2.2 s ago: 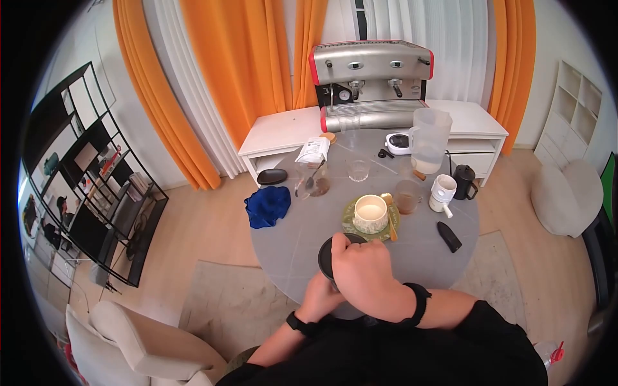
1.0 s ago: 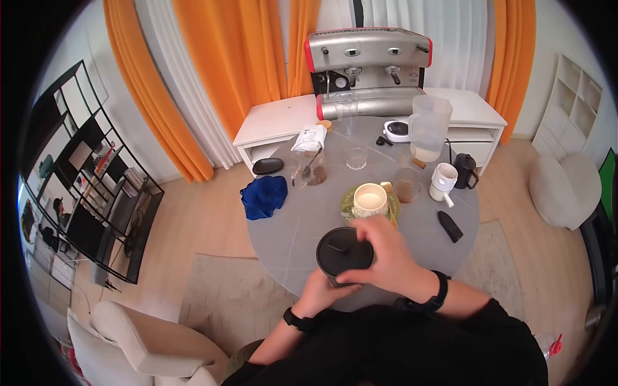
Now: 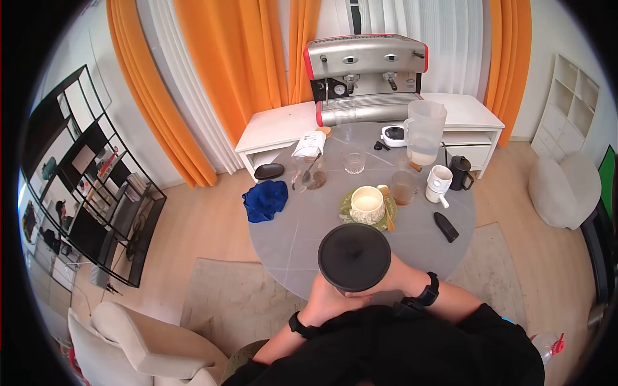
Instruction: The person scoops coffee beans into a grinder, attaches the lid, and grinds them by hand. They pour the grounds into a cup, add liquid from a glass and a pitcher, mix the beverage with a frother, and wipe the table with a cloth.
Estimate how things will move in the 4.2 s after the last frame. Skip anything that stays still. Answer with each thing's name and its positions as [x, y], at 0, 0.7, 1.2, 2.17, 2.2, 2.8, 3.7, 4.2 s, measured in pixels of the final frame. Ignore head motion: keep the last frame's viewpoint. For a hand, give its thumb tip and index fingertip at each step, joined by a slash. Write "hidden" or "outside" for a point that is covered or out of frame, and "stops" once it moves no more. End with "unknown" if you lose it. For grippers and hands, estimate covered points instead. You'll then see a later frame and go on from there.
black coffee grinder top: [354, 259] [351, 277] [339, 251] [311, 228] [312, 231] [316, 223] [307, 188] [303, 195]
clear glass grinder jar: hidden hidden hidden [324, 264] [325, 265] [330, 262] [336, 280] [292, 253]
left hand: [369, 300]/[361, 268] [362, 316]/[354, 271] [355, 283]/[328, 252] [341, 268]/[315, 237] [341, 268]/[316, 236] [345, 271]/[324, 235] [337, 305]/[345, 260] [309, 270]/[282, 230]
right hand: [348, 295]/[340, 248] [368, 250]/[368, 210] [345, 286]/[340, 210] [322, 249]/[279, 197] [325, 247]/[275, 199] [328, 244]/[284, 177] [314, 195]/[297, 131] [298, 206]/[300, 167]

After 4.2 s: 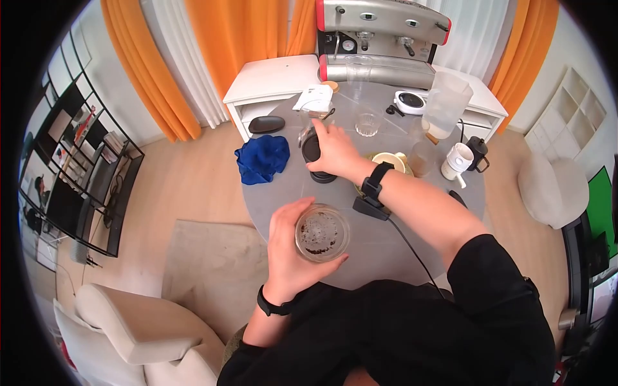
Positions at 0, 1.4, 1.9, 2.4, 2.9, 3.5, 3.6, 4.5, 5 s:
clear glass grinder jar: [323, 233] [350, 200] [374, 206] [364, 220] [379, 229] [368, 224] [363, 221] [345, 228] [330, 226]
long gold spoon: [423, 177] [423, 177] [423, 183] [455, 184] [410, 222] [412, 206] [414, 199] [413, 182] [407, 176]
left hand: [340, 253]/[313, 203] [358, 221]/[352, 178] [364, 215]/[373, 178] [362, 240]/[358, 194] [372, 245]/[377, 204] [367, 249]/[361, 198] [362, 246]/[351, 196] [348, 252]/[335, 208] [339, 249]/[319, 208]
right hand: [311, 167]/[316, 121] [433, 178]/[437, 178] [416, 210]/[419, 198] [481, 207]/[478, 194] [422, 249]/[413, 236] [437, 205]/[426, 205] [443, 200]/[432, 199] [430, 194]/[429, 186] [387, 169]/[397, 138]

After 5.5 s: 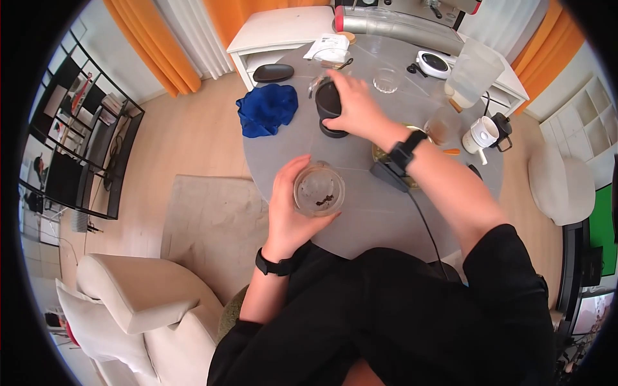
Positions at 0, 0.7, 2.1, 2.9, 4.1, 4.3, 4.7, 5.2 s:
black coffee grinder top: [330, 106] [358, 153] [319, 94] stops
clear glass grinder jar: [320, 190] [338, 201] [317, 132] stops
smooth clear drinking glass: [442, 126] [442, 126] [442, 126] [442, 126] [441, 126] [437, 128] [429, 130] [422, 126]
left hand: [332, 209]/[308, 159] [350, 221]/[345, 172] [340, 137]/[322, 105] [387, 134]/[385, 134] [394, 154]/[386, 163] [394, 154]/[386, 163] [394, 154]/[383, 163] [394, 154]/[381, 163]
right hand: [327, 122]/[329, 71] [374, 182]/[325, 94] [495, 287]/[489, 284] [528, 140]/[523, 122] [445, 144]/[439, 104] [445, 146]/[434, 106] [446, 144]/[426, 109] [440, 126]/[420, 111]

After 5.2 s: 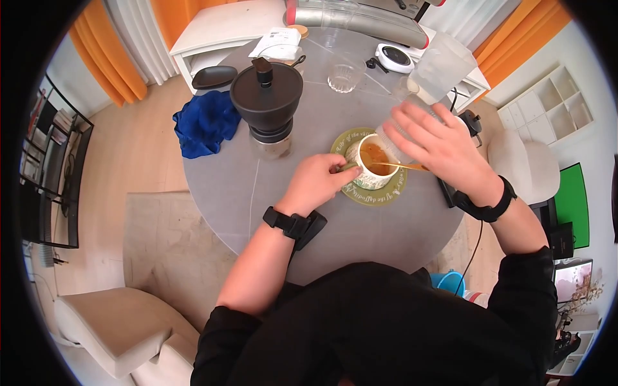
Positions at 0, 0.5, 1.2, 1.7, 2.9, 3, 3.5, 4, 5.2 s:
long gold spoon: [394, 164] [394, 164] [394, 164] [394, 164] [403, 134] [399, 136] [411, 142] [409, 138] [406, 148]
cream patterned cup with green handle: [376, 161] [375, 161] [377, 160] [378, 159] [380, 148] [380, 148] [381, 150] [382, 151] [382, 157]
smooth clear drinking glass: [396, 142] [396, 144] [410, 124] stops
left hand: [358, 170]/[343, 181] [358, 172]/[344, 180] [358, 170]/[344, 180] [358, 169]/[351, 179] [347, 156]/[345, 175] [348, 156]/[348, 175] [348, 159]/[350, 176] [351, 161]/[351, 178] [350, 170]/[357, 177]
right hand: [417, 140]/[395, 124] [417, 146]/[394, 127] [406, 135]/[417, 109] [429, 136]/[442, 118] [416, 131]/[424, 127] [412, 134]/[420, 129] [421, 140]/[431, 136] [417, 137]/[430, 134] [416, 144]/[424, 143]

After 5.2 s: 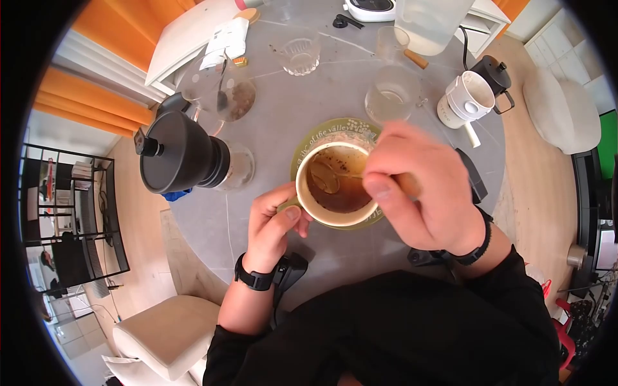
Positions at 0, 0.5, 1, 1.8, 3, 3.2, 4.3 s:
long gold spoon: [355, 177] [358, 197] [366, 171] [356, 191] [436, 128] [413, 157] [380, 171]
cream patterned cup with green handle: [339, 179] [338, 182] [338, 178] [337, 176] [325, 167] [309, 158] [324, 170]
left hand: [294, 210]/[313, 208] [294, 212]/[299, 219] [296, 208]/[289, 220] [294, 198]/[301, 214] [283, 189]/[297, 212] [269, 188]/[290, 206] [279, 191]/[296, 210]
right hand: [358, 181]/[370, 179] [368, 201]/[374, 195] [372, 175]/[385, 166] [365, 189]/[378, 183] [487, 149]/[476, 140] [447, 159]/[442, 153] [442, 173]/[451, 150]

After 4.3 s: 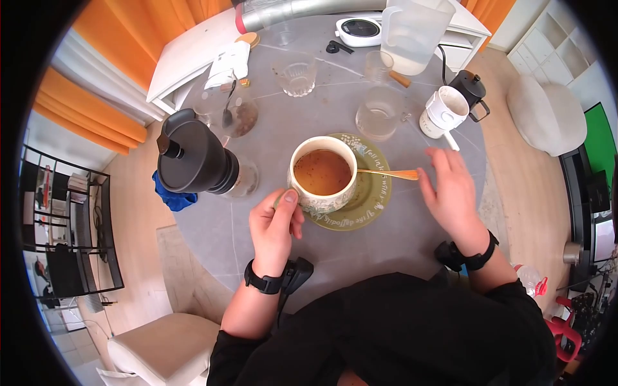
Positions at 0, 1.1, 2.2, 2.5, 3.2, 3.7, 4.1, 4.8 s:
cream patterned cup with green handle: [323, 174] [322, 177] [309, 180] [312, 177] [316, 172] stops
black handheld milk frother: hidden [348, 104] [291, 99] [294, 95] [308, 84] [304, 84] [301, 87] [300, 88]
left hand: [285, 191]/[299, 209] [284, 194]/[297, 218] [274, 190]/[286, 212] [275, 191]/[286, 212] [278, 190]/[289, 211] [280, 188]/[289, 213] [281, 188]/[288, 217] [287, 195]/[293, 209]
right hand: [424, 174]/[430, 153] [347, 149]/[322, 38] [292, 173]/[262, 154] [302, 162]/[274, 150] [318, 144]/[292, 138] [321, 142]/[293, 135] [322, 141]/[291, 133] [319, 144]/[283, 136]

